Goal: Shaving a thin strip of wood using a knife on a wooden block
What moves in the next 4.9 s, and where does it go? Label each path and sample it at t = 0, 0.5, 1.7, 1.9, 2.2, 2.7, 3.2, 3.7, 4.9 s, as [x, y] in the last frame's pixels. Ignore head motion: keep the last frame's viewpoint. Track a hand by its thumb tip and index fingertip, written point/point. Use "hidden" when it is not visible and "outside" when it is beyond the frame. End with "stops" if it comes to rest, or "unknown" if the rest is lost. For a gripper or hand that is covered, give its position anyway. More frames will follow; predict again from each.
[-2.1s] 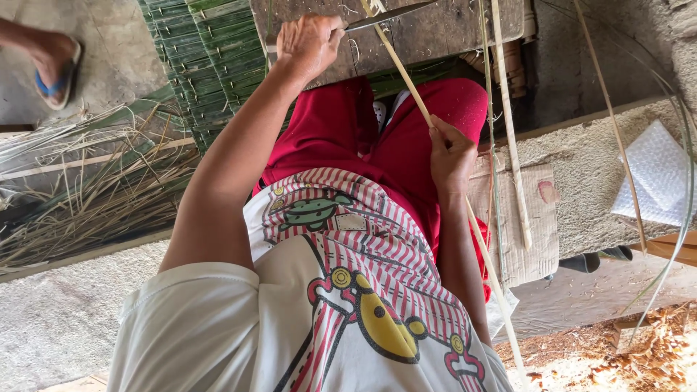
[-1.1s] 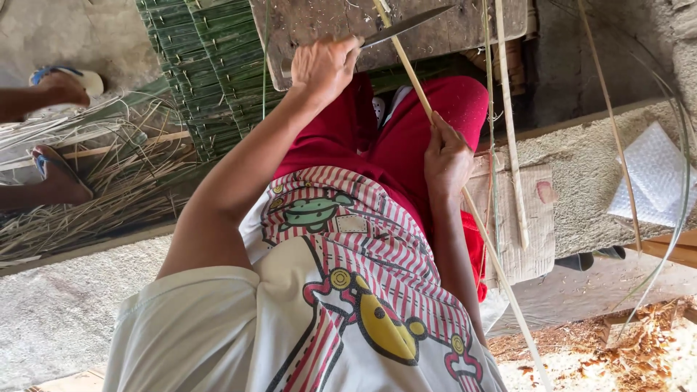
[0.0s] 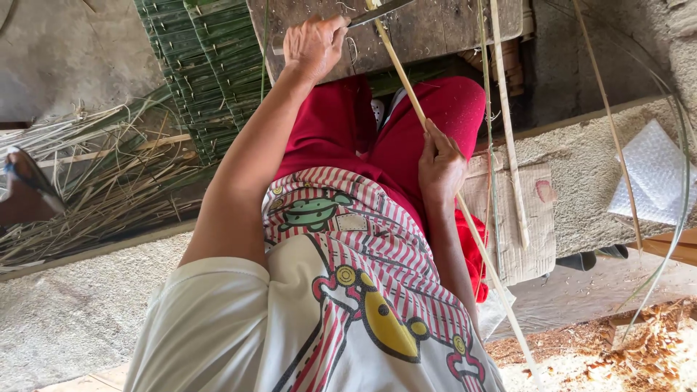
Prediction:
long metal knife: [354, 22] [355, 33] [289, 43] [281, 50] [335, 54] [315, 33] [337, 51] [320, 38] [309, 20]
left hand: [339, 24]/[342, 24] [341, 35]/[344, 30] [298, 51]/[281, 30] [291, 58]/[274, 57] [322, 56]/[324, 46] [305, 40]/[309, 30] [322, 60]/[326, 53] [309, 42]/[311, 42] [298, 25]/[299, 27]

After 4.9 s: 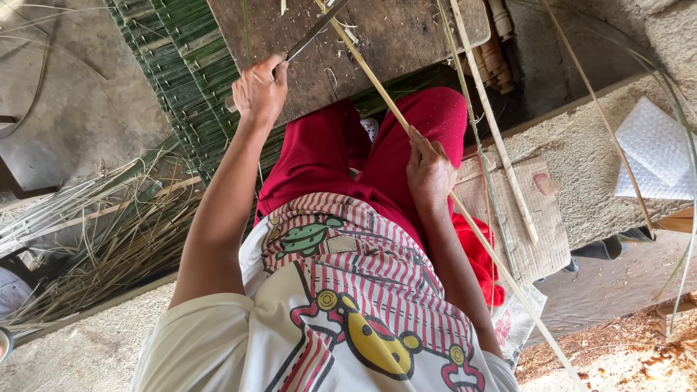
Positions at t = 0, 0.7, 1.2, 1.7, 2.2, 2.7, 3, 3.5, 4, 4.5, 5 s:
long metal knife: [291, 54] [297, 57] [285, 50] [289, 59] [276, 43] [286, 57] [274, 39] [284, 53] [293, 44] [287, 38] [290, 45]
left hand: [281, 61]/[283, 62] [287, 62]/[288, 66] [277, 53]/[277, 53] [282, 66]/[282, 62] [267, 46]/[268, 46] [279, 63]/[281, 61] [266, 40]/[267, 47] [276, 59]/[279, 57] [283, 48]/[282, 47] [277, 41]/[281, 43] [281, 50]/[282, 50]

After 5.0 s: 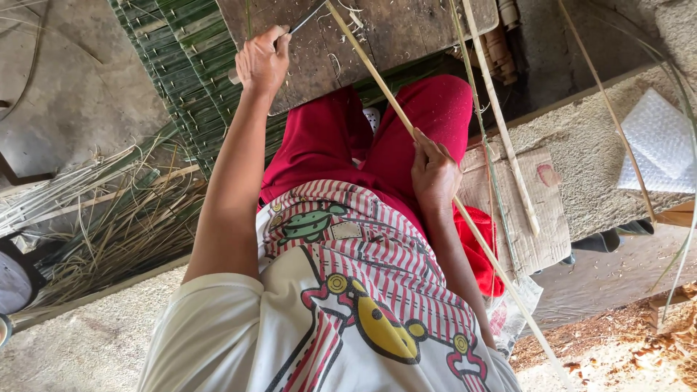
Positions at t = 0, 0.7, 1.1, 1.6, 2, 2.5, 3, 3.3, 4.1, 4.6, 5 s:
long metal knife: [293, 30] [295, 19] [284, 8] [282, 43] [293, 53] [324, 59] [325, 63] stops
long thin pale wood strip: [443, 177] [436, 181] [444, 184] [435, 148] [430, 136] stops
left hand: [284, 36]/[285, 36] [284, 24]/[287, 24] [276, 11]/[280, 11] [279, 45]/[280, 46] [292, 61]/[295, 55] [316, 67]/[315, 67] [315, 72]/[316, 70] [320, 74]/[321, 71] [319, 73]/[323, 69] [317, 76]/[319, 63] [319, 75]/[324, 70]
right hand: [421, 144]/[419, 132] [412, 150]/[411, 135] [433, 161]/[434, 148] [411, 114]/[411, 98] [403, 99]/[402, 84] [401, 99]/[401, 83] [401, 99]/[401, 84] [398, 97]/[396, 84] [398, 99]/[396, 85] [402, 100]/[401, 85] [398, 98]/[395, 84]

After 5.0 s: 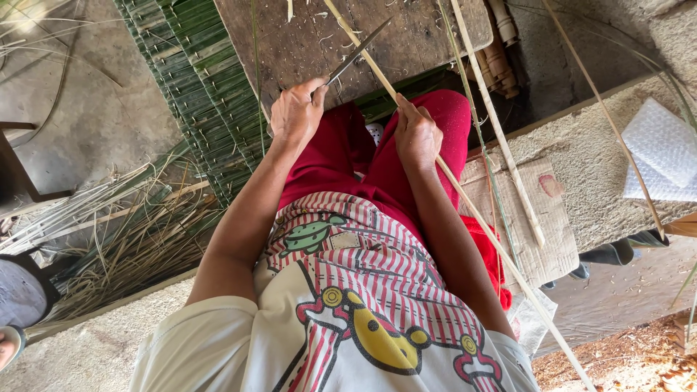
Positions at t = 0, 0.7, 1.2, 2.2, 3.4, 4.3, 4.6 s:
long metal knife: [330, 79] [333, 71] [336, 64] [335, 67] [332, 72] [327, 43] [339, 64]
left hand: [323, 88]/[328, 83] [325, 83]/[330, 75] [324, 71]/[326, 68] [324, 72]/[324, 71] [322, 79]/[324, 75] [318, 45]/[320, 43] [327, 70]/[329, 73]

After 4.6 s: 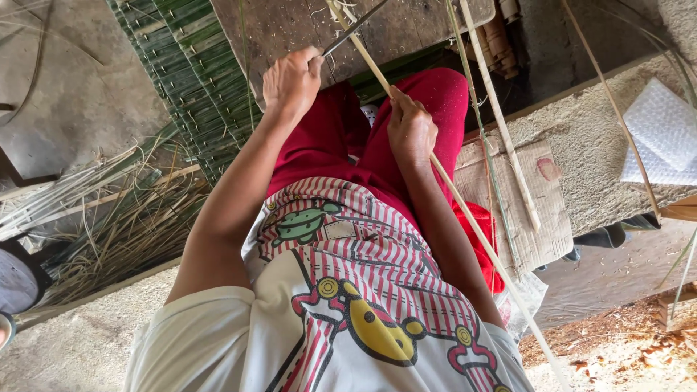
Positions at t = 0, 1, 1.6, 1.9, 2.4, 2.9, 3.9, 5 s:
long metal knife: [327, 51] [314, 27] [298, 34] [327, 63] [330, 65] [335, 57] [331, 67] [332, 67]
left hand: [314, 57]/[317, 61] [300, 34]/[302, 30] [290, 37]/[290, 37] [316, 70]/[318, 68] [318, 74]/[321, 70] [323, 65]/[324, 60] [321, 75]/[321, 72] [321, 79]/[320, 71]

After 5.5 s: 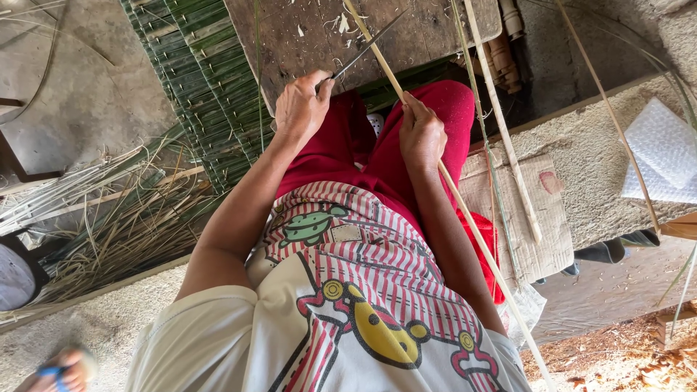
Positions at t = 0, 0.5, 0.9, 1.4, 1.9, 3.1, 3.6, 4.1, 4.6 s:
long metal knife: [339, 72] [339, 71] [340, 72] [342, 70] [343, 77] [351, 53] [347, 58] [346, 67] [348, 58]
left hand: [327, 83]/[327, 80] [329, 79]/[332, 70] [330, 84]/[333, 78] [331, 82]/[334, 76] [334, 86]/[337, 81] [338, 60]/[342, 52] [335, 64]/[337, 67] [330, 75]/[334, 72] [336, 63]/[341, 54]

